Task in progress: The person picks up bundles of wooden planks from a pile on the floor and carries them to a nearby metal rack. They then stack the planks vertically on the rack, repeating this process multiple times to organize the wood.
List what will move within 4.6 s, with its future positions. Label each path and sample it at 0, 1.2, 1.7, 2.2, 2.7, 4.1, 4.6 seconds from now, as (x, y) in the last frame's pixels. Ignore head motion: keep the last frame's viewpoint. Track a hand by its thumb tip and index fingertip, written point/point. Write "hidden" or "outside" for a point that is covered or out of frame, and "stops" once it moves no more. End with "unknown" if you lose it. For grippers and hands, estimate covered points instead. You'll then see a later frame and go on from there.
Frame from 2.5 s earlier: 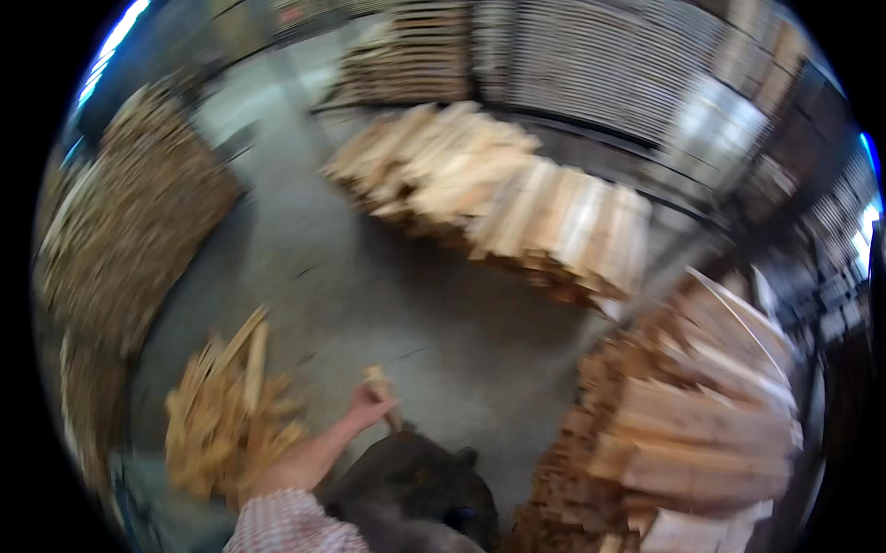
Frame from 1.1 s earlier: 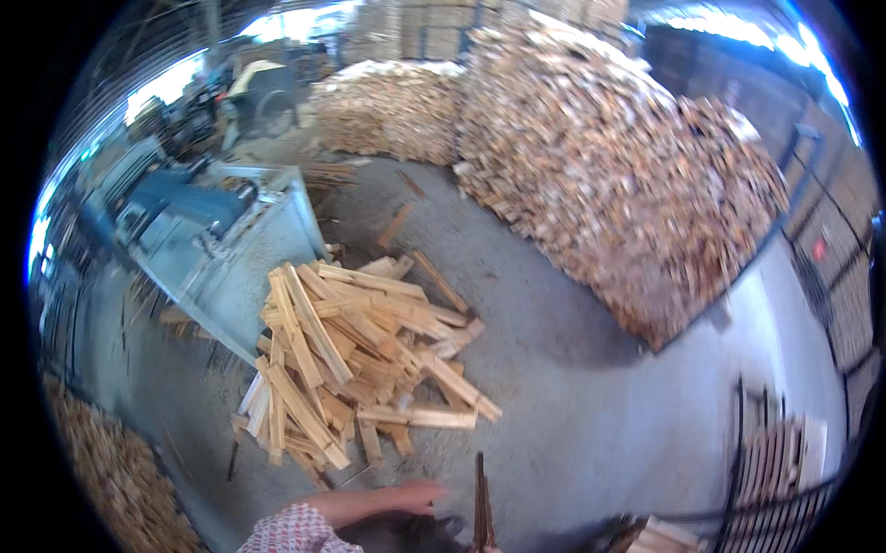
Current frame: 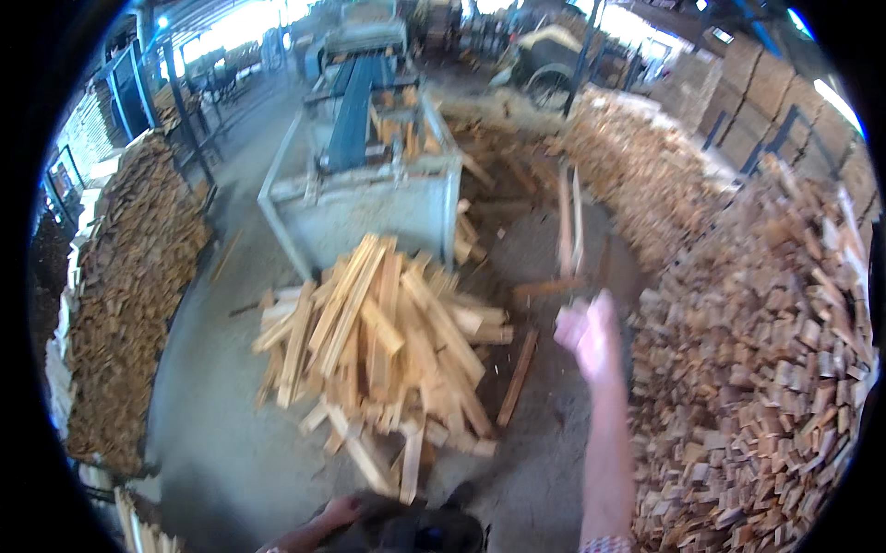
small bundle of wooden planks: hidden (427, 327) (427, 327) (458, 357) (445, 346) (465, 390) (450, 473)
left hand: (364, 510)/(358, 507) (450, 486)/(443, 484) (441, 430)/(422, 430) (433, 406)/(415, 407) (444, 394)/(431, 399) (545, 443)/(546, 439) (504, 505)/(506, 507)
right hand: (605, 302)/(579, 302) (515, 386)/(512, 383) (480, 376)/(482, 367) (487, 418)/(489, 414) (494, 417)/(496, 413) (578, 443)/(581, 448) (524, 497)/(525, 500)

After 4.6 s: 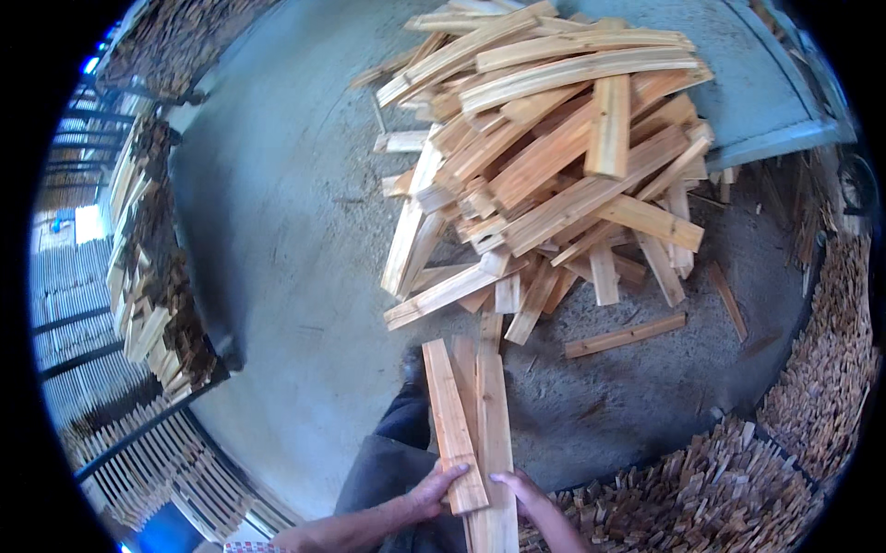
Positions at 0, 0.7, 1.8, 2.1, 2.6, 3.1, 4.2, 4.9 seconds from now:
small bundle of wooden planks: (472, 442) (181, 378) hidden hidden hidden hidden hidden hidden
bundle of pale wooden planks: hidden hidden hidden (590, 87) (590, 87) (559, 126) (556, 86) (539, 92)
left hand: (468, 466)/(466, 457) (255, 412)/(285, 397) (261, 367)/(270, 361) (290, 266)/(295, 254) (509, 90)/(502, 67) (512, 67)/(495, 59) (509, 85)/(507, 92) (501, 83)/(490, 94)
right hand: (493, 476)/(488, 467) (265, 392)/(300, 362) (365, 346)/(378, 332) (546, 304)/(552, 305) (555, 156)/(568, 167) (565, 230)/(556, 234) (607, 145)/(629, 149) (540, 118)/(582, 147)

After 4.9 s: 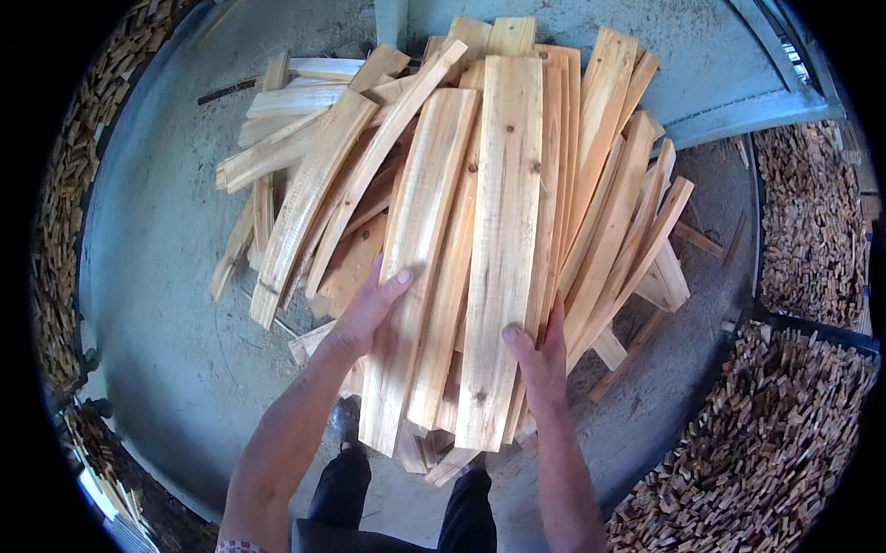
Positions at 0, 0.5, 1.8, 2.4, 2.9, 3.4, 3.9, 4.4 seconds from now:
bundle of pale wooden planks: (471, 263) (466, 314) (499, 545) (433, 519) (394, 508) outside hidden outside
left hand: (408, 272)/(389, 260) (407, 349)/(400, 334) outside (425, 548)/(445, 530) (396, 542)/(409, 523) outside outside outside
right hand: (506, 331)/(551, 295) (496, 398)/(533, 348) outside/(566, 522) (419, 518)/(440, 474) (380, 527)/(380, 488) outside unknown

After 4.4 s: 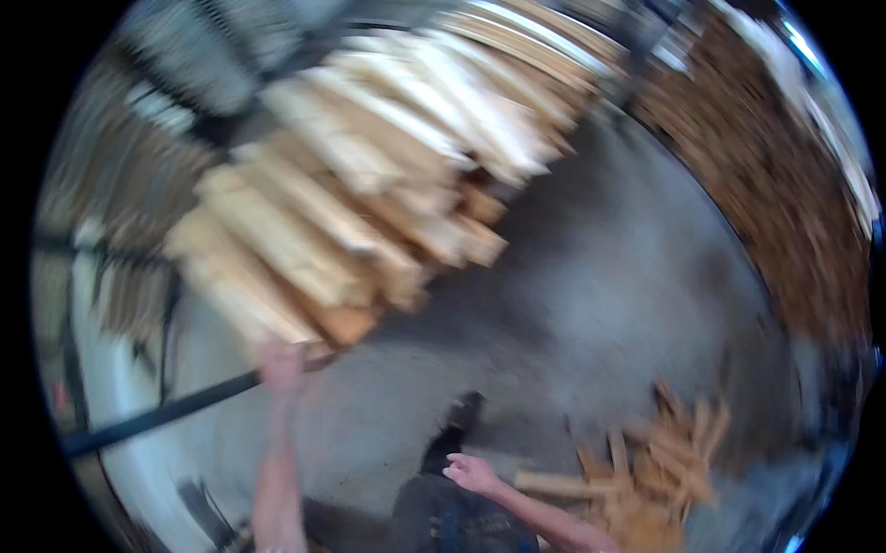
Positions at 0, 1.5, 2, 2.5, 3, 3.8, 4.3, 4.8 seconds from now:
bundle of tan wooden planks: (621, 524) (621, 524) (613, 517) (608, 520) (605, 523) (546, 543) (511, 490) (535, 458)
left hand: (299, 350)/(275, 331) (620, 509)/(636, 493) (631, 500)/(645, 476) (623, 519)/(631, 496) (600, 531)/(614, 509) outside (517, 511)/(495, 502) (542, 492)/(523, 476)
right hand: (445, 470)/(450, 457) (583, 538)/(579, 536) (594, 544)/(587, 536) (586, 544)/(586, 532) (584, 537)/(580, 524) outside (539, 494)/(538, 491) (555, 487)/(557, 475)

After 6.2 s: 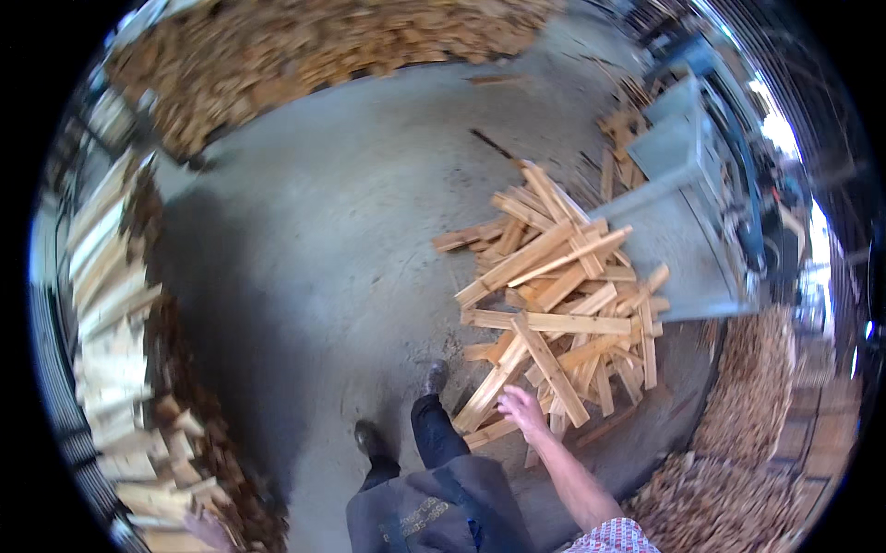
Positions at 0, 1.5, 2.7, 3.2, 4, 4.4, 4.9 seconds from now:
bundle of mixed wooden planks: hidden (559, 264) (527, 255) (524, 256) (510, 290) (458, 328) (426, 310)
left hand: (202, 510)/(186, 500) (537, 216)/(554, 199) (509, 246)/(506, 242) (507, 249)/(506, 247) (521, 285)/(511, 292) (495, 307)/(478, 325) (442, 301)/(425, 320)
right hand: (503, 398)/(504, 389) (574, 287)/(580, 304) (518, 265)/(515, 277) (518, 273)/(515, 283) (519, 298)/(506, 307) (478, 333)/(449, 352) (457, 305)/(441, 332)

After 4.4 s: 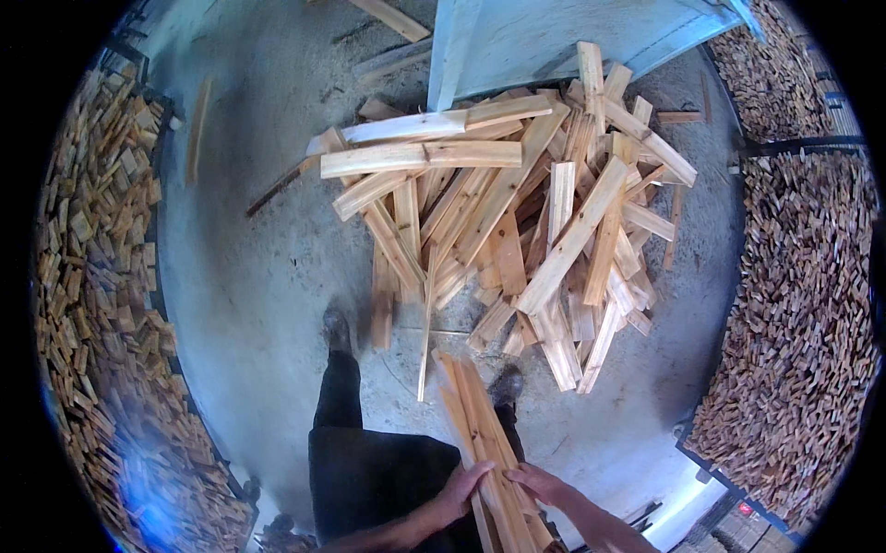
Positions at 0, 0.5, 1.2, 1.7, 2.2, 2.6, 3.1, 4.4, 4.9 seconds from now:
bundle of mixed wooden planks: (487, 456) (452, 441) (463, 456) outside outside hidden hidden hidden hidden
handful of wooden planks: hidden hidden hidden hidden hidden hidden (414, 291) (433, 247) (428, 235)
left hand: (491, 463)/(496, 459) (453, 454)/(461, 454) (454, 501)/(450, 473) outside outside (424, 490)/(433, 478) (349, 288)/(344, 278) (367, 232)/(370, 222) (311, 255)/(315, 260)
right hand: (503, 469)/(503, 471) (465, 459)/(480, 442) (465, 498)/(464, 483) outside outside outside (405, 348)/(426, 336) (417, 263)/(438, 258) (427, 251)/(436, 243)

